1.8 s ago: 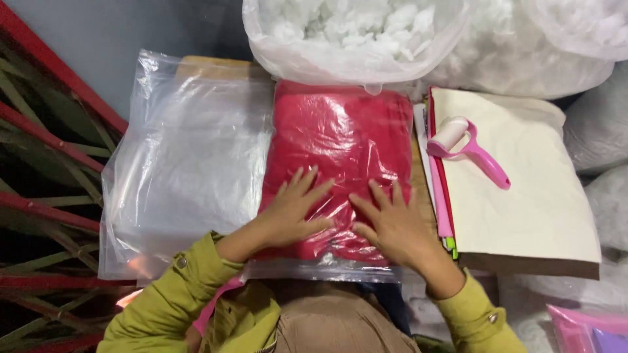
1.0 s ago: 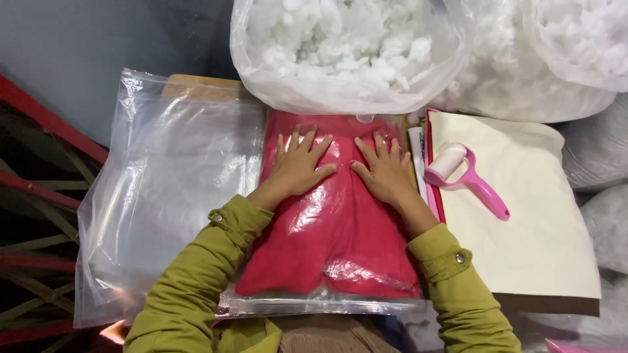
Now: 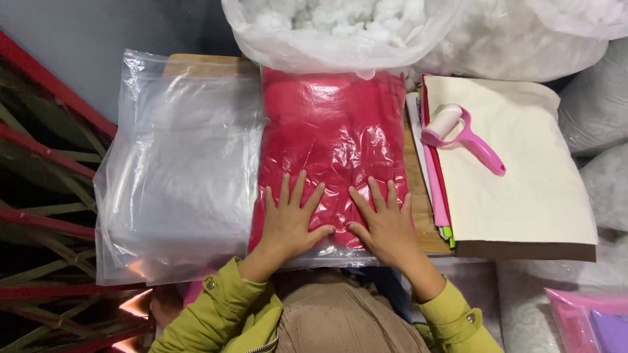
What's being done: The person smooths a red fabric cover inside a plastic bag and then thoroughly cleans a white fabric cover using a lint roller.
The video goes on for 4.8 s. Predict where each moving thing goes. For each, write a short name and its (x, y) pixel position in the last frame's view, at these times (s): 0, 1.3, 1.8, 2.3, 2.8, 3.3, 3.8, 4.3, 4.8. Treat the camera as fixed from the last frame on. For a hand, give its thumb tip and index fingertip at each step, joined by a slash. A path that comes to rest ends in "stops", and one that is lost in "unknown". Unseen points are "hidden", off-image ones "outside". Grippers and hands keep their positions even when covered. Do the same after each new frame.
red fabric cover in plastic bag: (332, 162) (326, 156) (494, 181) outside outside outside outside stops
empty clear plastic bag: hidden hidden (270, 167) (270, 167) (270, 167) (270, 167) (270, 167) (270, 167) (293, 179)
left hand: (335, 229)/(323, 185) (306, 171)/(311, 150) (431, 254)/(457, 236) outside outside outside outside/(568, 323) (312, 218)/(314, 178) (273, 193)/(254, 164)
right hand: (347, 225)/(349, 190) (367, 185)/(365, 158) (548, 294)/(546, 267) outside outside outside outside/(548, 338) (310, 217)/(307, 192) (284, 207)/(288, 175)

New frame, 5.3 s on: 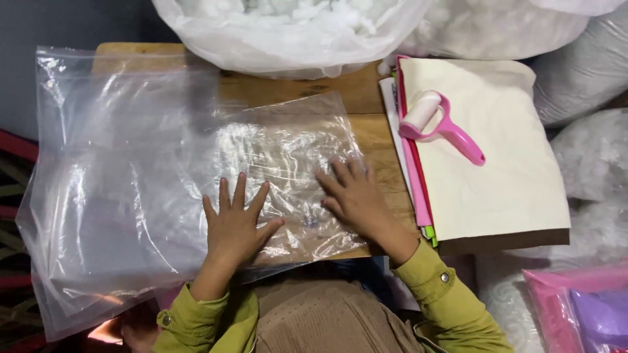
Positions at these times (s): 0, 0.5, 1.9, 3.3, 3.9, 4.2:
pink lint roller: (442, 126) (443, 123) (348, 118) (352, 122) stops
cream-white fabric cover: (483, 149) (483, 149) (483, 149) (483, 149) (506, 144) (530, 149)
empty clear plastic bag: (286, 181) (297, 152) (238, 187) (232, 164) stops
left hand: (285, 221)/(267, 186) (421, 186)/(423, 147) (262, 165)/(245, 136) (461, 182)/(459, 157) (463, 243)/(463, 210) (484, 249)/(482, 233)
right hand: (321, 203)/(314, 176) (433, 152)/(442, 121) (335, 152)/(347, 123) (471, 180)/(479, 161) (466, 231)/(458, 220) (499, 246)/(485, 237)

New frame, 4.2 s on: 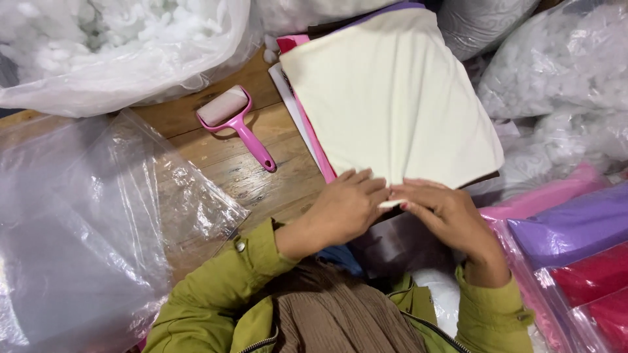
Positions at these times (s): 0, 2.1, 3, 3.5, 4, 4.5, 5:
pink lint roller: (235, 124) (235, 124) (235, 124) (244, 116) (296, 79) (264, 157) (266, 132)
cream-white fabric cover: (391, 103) (157, 281) (182, 209) (190, 211) (210, 196) (212, 189) (209, 180)
left hand: (389, 211)/(390, 195) outside (187, 184)/(174, 159) (236, 185)/(222, 156) (242, 185)/(229, 151) (189, 200)/(178, 173) (200, 188)/(192, 167)
right hand: (402, 205)/(390, 199) (331, 123)/(319, 124) (216, 193)/(215, 160) (256, 135)/(254, 108) (306, 105)/(313, 81) (283, 156)/(277, 142) (290, 144)/(288, 123)

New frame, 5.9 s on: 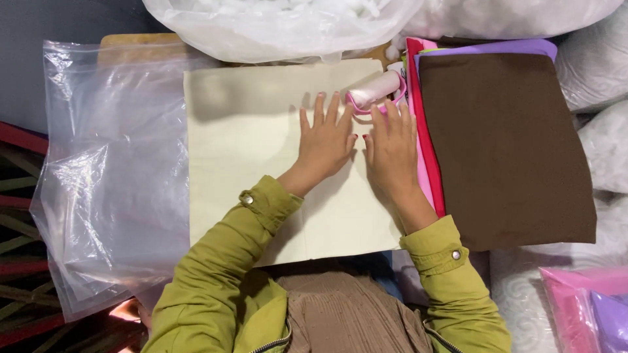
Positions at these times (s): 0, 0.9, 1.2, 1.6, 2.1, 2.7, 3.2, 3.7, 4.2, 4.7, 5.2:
pink lint roller: (383, 100) (386, 110) (386, 110) (386, 110) (386, 110) (386, 110) (386, 110) (385, 107) (378, 101) (391, 100) (395, 93)
left hand: (356, 137)/(352, 105) (292, 205)/(281, 176) (260, 221)/(243, 195) (271, 225)/(258, 197) (247, 196)/(234, 173) (286, 164)/(279, 136) (302, 148)/(295, 120) (371, 159)/(365, 121) (421, 145)/(422, 110) (406, 123)/(411, 92) (398, 122)/(404, 92)
right hand: (366, 137)/(376, 106) (322, 219)/(329, 182) (345, 226)/(356, 190) (335, 228)/(339, 191) (365, 180)/(378, 153) (304, 175)/(304, 141) (327, 177)/(325, 146) (390, 129)/(411, 93) (392, 137)/(404, 102) (400, 128)/(410, 94) (401, 119)/(412, 112)

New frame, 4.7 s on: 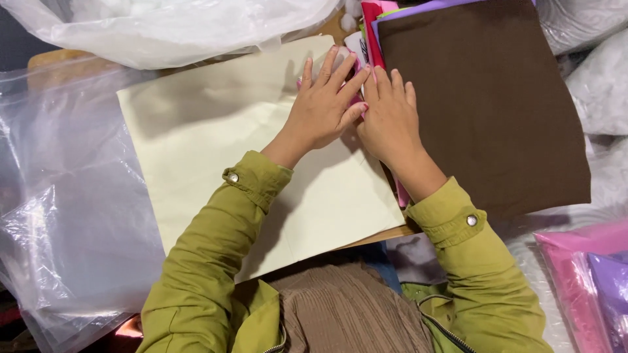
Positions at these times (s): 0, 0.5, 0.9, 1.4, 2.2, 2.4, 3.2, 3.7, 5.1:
pink lint roller: (348, 80) (351, 72) (280, 141) (295, 187) (359, 229) (359, 222) (303, 192) (290, 150) (331, 119)
cream-white fabric cover: (255, 157) (255, 157) (267, 162) (259, 157) (262, 162) (265, 167) (263, 170) (269, 170) (267, 158)
left hand: (366, 105)/(367, 68) (355, 107)/(358, 70) (249, 181)/(242, 152) (236, 195)/(225, 169) (266, 226)/(241, 193) (256, 243)/(230, 208) (256, 241)/(236, 207) (234, 176)/(217, 144) (232, 175)/(218, 145)
right hand: (363, 110)/(368, 70) (362, 99)/(373, 90) (304, 149)/(298, 129) (321, 187)/(314, 171) (383, 244)/(379, 218) (375, 237)/(372, 213) (333, 196)/(326, 178) (312, 145)/(309, 131) (351, 124)/(347, 105)

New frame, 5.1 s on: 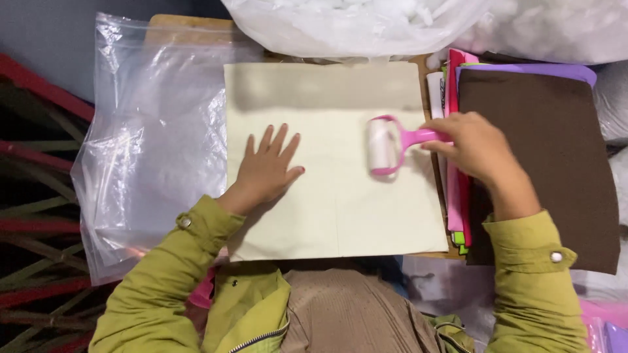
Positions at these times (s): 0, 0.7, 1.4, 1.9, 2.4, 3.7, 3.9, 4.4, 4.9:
pink lint roller: (405, 140) (392, 230) (468, 246) (447, 235) (401, 216) (417, 130) (357, 123) (390, 86) (419, 143)
left hand: (300, 166)/(292, 137) (311, 216)/(296, 182) (285, 226)/(268, 197) (287, 223)/(269, 194) (290, 214)/(273, 179) (282, 155)/(263, 120) (311, 139)/(304, 105) (286, 105)/(278, 81) (278, 163)/(267, 139)
right hand: (423, 149)/(422, 133) (420, 241)/(418, 220) (478, 265)/(478, 243) (462, 257)/(466, 237) (425, 232)/(426, 210) (437, 138)/(438, 119) (386, 129)/(384, 113) (412, 93)/(421, 90) (441, 152)/(441, 135)

